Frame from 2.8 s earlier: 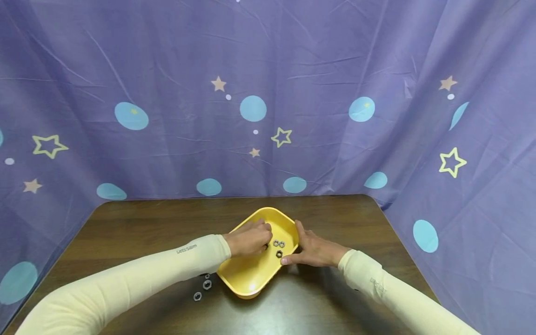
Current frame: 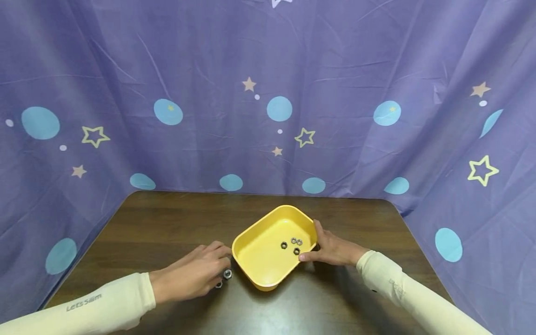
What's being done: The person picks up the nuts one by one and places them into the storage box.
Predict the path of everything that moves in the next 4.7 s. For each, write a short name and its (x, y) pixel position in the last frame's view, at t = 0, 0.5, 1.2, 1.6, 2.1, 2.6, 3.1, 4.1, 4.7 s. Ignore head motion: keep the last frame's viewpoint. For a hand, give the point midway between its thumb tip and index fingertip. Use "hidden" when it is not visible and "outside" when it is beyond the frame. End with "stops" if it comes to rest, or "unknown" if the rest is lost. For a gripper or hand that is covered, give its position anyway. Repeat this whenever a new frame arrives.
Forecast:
medium silver hex nut: (219, 285) (219, 285) (218, 285) (216, 282) (214, 268) (228, 255) (248, 246) hidden hidden
left hand: (218, 276) (212, 284) (213, 285) (211, 283) (207, 271) (222, 256) (242, 246) (274, 238) (280, 234)

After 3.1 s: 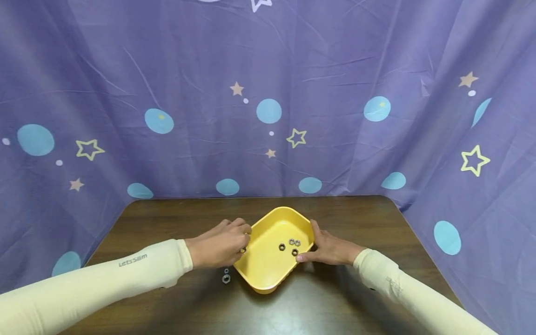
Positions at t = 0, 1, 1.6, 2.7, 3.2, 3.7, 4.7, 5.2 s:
medium silver hex nut: (243, 249) hidden hidden (285, 237) stops
left hand: (236, 250) (270, 240) (276, 236) (270, 239) (249, 240) (223, 247) (224, 271) (221, 278)

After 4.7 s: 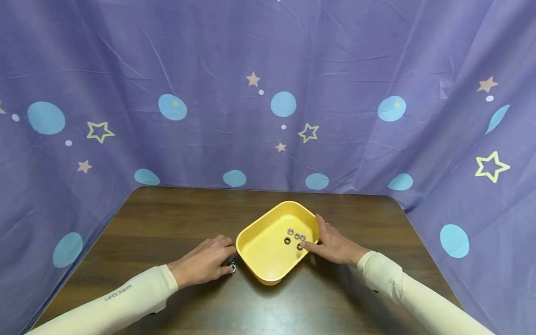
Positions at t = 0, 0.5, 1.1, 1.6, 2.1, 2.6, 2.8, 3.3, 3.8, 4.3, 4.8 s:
large silver hex nut: (233, 268) (232, 267) (225, 260) (224, 241) (240, 237) (258, 238) (261, 239) (278, 245) hidden hidden hidden
left hand: (232, 262) (228, 269) (220, 263) (219, 245) (236, 237) (253, 239) (257, 240) (271, 246) (282, 250) (285, 253) (285, 254)

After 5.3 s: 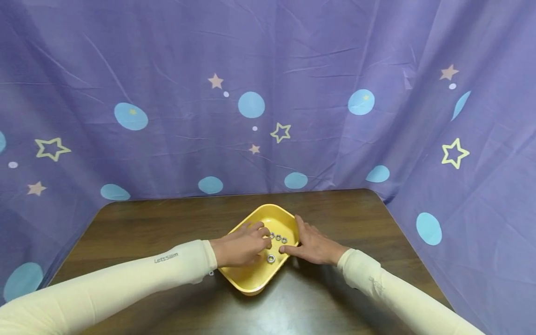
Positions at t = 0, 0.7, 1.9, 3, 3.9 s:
left hand: (257, 253) (235, 250) (198, 267) (203, 274) unknown

